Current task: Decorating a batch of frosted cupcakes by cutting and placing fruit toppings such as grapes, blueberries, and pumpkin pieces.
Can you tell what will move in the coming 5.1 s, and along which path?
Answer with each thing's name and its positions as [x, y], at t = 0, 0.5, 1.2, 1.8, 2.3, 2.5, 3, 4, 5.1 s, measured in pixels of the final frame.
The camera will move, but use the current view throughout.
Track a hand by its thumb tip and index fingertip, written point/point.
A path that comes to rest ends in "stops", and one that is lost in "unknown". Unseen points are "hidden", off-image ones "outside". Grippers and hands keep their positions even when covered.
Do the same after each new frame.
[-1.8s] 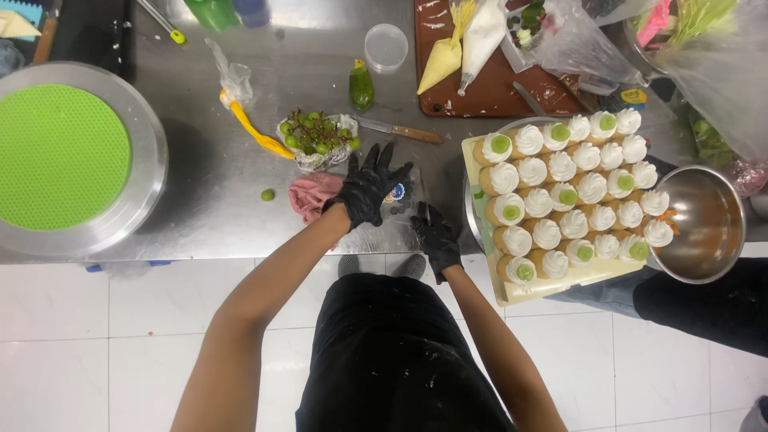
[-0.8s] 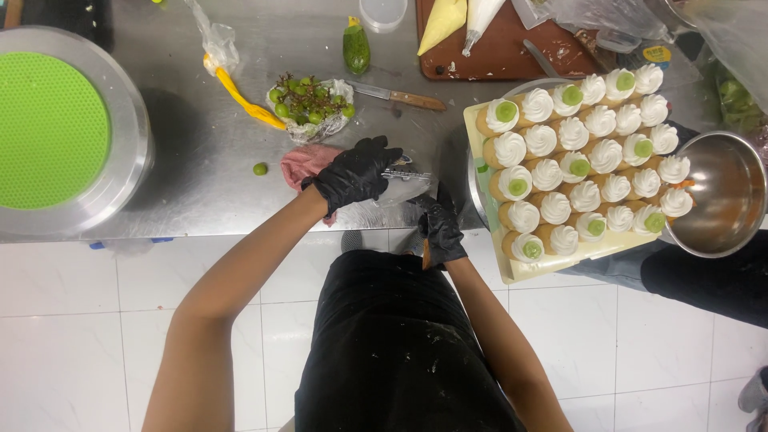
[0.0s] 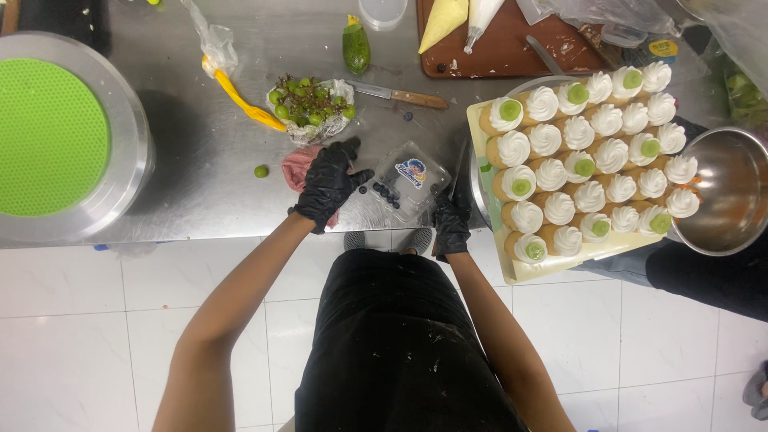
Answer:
clear plastic blueberry clamshell: [406, 184] [405, 185] [406, 182] [425, 179] stops
wooden-handled knife with rounded blade: [455, 190] [454, 194] [439, 193] [441, 231] [450, 264] [450, 274] [441, 273] [571, 286] [569, 100]
left hand: [369, 175]/[355, 136] [363, 192]/[360, 188] [354, 196]/[352, 194] [363, 181]/[358, 174] [378, 210]/[383, 180] [376, 220]/[391, 196] [421, 267]/[423, 223] [538, 263]/[539, 222] [463, 178]/[448, 136]
right hand: [441, 189]/[454, 178] [444, 184]/[454, 170] [445, 163]/[449, 155] [465, 195]/[463, 185] [455, 290]/[457, 266] [459, 298]/[449, 260] [456, 292]/[440, 241] [566, 289]/[568, 240] [564, 137]/[570, 83]

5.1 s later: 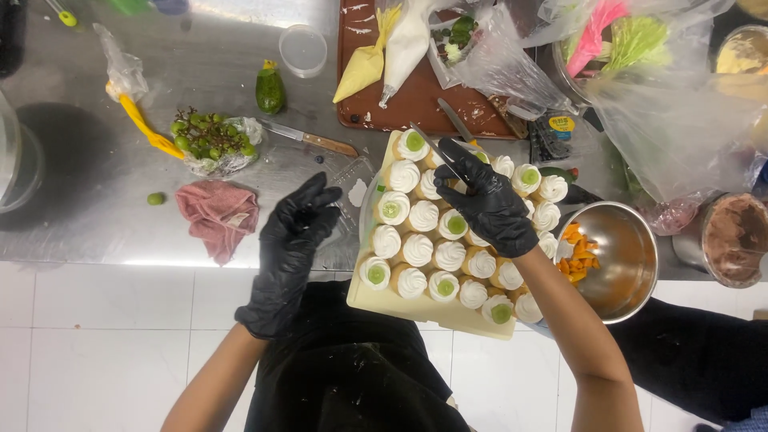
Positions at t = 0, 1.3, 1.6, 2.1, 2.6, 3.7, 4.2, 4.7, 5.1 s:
wooden-handled knife with rounded blade: [445, 160] [427, 241] [374, 269] [390, 290] [425, 329] [529, 179] [525, 180] [542, 246] [543, 300]
left hand: [333, 221]/[323, 179] [345, 199]/[355, 177] [354, 268]/[366, 215] [377, 318]/[395, 261] [405, 293]/[417, 231] [429, 244]/[419, 193] [288, 221]/[281, 196] [325, 219]/[332, 194] [322, 224]/[317, 189]
right hand: [440, 193]/[445, 145] [443, 278]/[436, 215] [390, 290]/[373, 230] [410, 316]/[387, 266] [444, 356]/[430, 306] [524, 212]/[533, 175] [514, 206]/[529, 170] [526, 274]/[545, 235] [560, 307]/[543, 271]

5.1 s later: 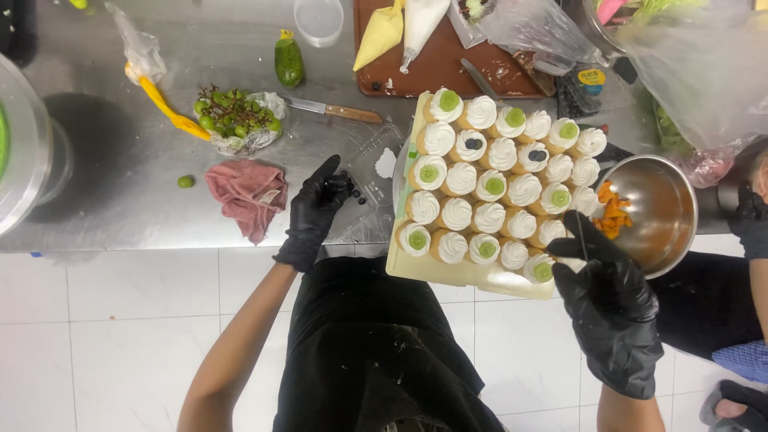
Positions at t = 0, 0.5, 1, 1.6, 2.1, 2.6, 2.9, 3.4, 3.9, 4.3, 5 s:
wooden-handled knife with rounded blade: [584, 250] [447, 258] [482, 262] [510, 255] [522, 283] [561, 286] [597, 268] [601, 148] [654, 149] [698, 209] [480, 233]
left hand: [343, 196]/[336, 160] [410, 263]/[421, 198] [471, 274]/[474, 195] [513, 273]/[513, 208] [537, 242]/[532, 168] [558, 275]/[557, 213] [572, 252]/[573, 200] [470, 195]/[441, 136] [320, 193]/[304, 164] [347, 200]/[344, 164] [432, 235]/[446, 210]
right hand: [605, 254]/[581, 221] [466, 296]/[445, 235] [515, 290]/[478, 250] [531, 291]/[515, 245] [566, 302]/[540, 264] [592, 281]/[583, 244] [605, 257]/[621, 228] [601, 182]/[616, 136] [614, 181]/[655, 129] [651, 241]/[686, 208] [502, 265]/[473, 218]

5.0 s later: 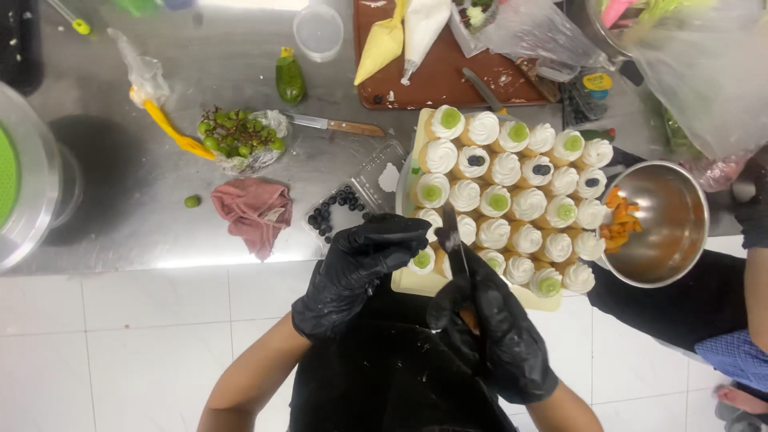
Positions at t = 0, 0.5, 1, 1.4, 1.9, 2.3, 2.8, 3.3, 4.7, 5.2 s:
wooden-handled knife with rounded blade: [457, 259] [459, 255] [435, 294] [515, 296] [468, 264] [469, 213] [465, 205] [509, 223] [457, 269] [460, 281]
left hand: [410, 260]/[424, 234] [446, 264]/[452, 208] [448, 286]/[446, 198] [453, 249]/[448, 185] [467, 258]/[467, 201] [382, 208]/[362, 154] [318, 215]/[307, 186] [332, 224]/[328, 196] [444, 288]/[453, 242] [458, 295]/[468, 248]
right hand: [475, 295]/[452, 241] [483, 288]/[448, 248] [459, 316]/[444, 274] [546, 324]/[517, 292] [478, 273]/[490, 225] [468, 244]/[478, 193] [467, 238]/[471, 193] [491, 263]/[514, 210] [487, 300]/[463, 253] [489, 318]/[478, 276]

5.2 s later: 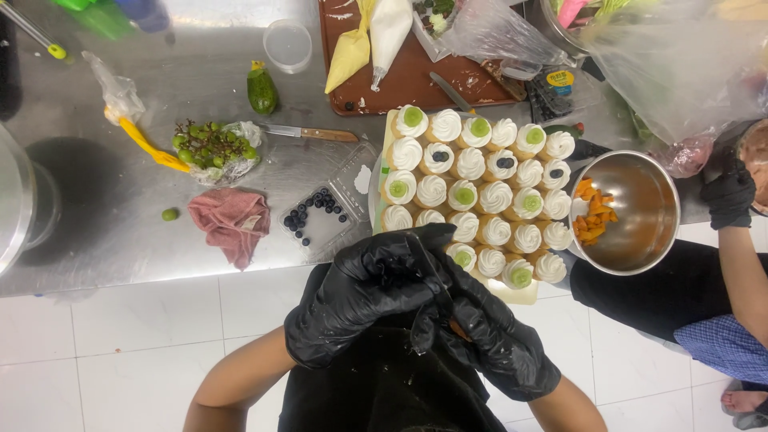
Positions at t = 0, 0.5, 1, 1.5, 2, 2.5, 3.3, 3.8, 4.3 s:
wooden-handled knife with rounded blade: [438, 282] [515, 262] [459, 324] [526, 215] [515, 201] [539, 231] [445, 252] [468, 260] [457, 282]
left hand: [426, 292]/[435, 246] [456, 261]/[461, 221] [469, 305]/[475, 259] [467, 263]/[468, 215] [271, 208]/[253, 174] [294, 231]/[292, 202] [425, 261]/[431, 213] [441, 267]/[444, 217] [457, 285]/[468, 229]
right hand: [467, 317]/[456, 276] [478, 292]/[511, 235] [493, 325]/[490, 285] [521, 240]/[543, 191] [513, 235]/[525, 191] [523, 257]/[549, 212] [471, 272]/[440, 236] [492, 278]/[451, 247] [489, 299]/[473, 265]

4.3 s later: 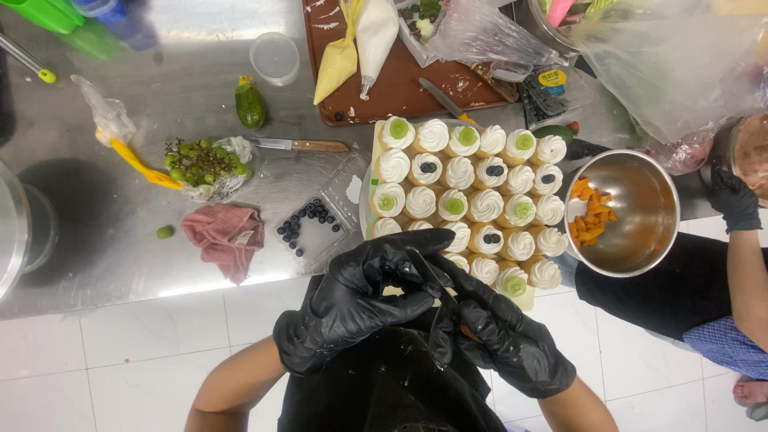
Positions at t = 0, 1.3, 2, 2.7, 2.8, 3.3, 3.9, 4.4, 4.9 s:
clear plastic blueberry clamshell: [322, 223] [322, 223] [322, 223] [322, 223] [322, 223] [320, 209] [311, 207] stops
wooden-handled knife with rounded blade: [442, 293] [503, 273] [492, 266] [488, 271] [485, 272] [463, 278] [450, 285] [419, 280] [435, 289]
blueberry: hidden [474, 285] [377, 251] [318, 230] stops
left hand: [434, 303]/[445, 244] [461, 291]/[474, 231] [376, 244]/[385, 208] [296, 222]/[289, 202] [303, 213]/[290, 201] [294, 206]/[283, 189] [289, 220]/[302, 196] [386, 279]/[387, 239] [425, 321]/[430, 253]
right hand: [473, 311]/[458, 275] [481, 298]/[514, 248] [484, 297]/[499, 226] [463, 295]/[473, 228] [463, 300]/[473, 234] [449, 311]/[457, 242] [435, 311]/[440, 249] [450, 309]/[419, 249] [468, 316]/[455, 283]

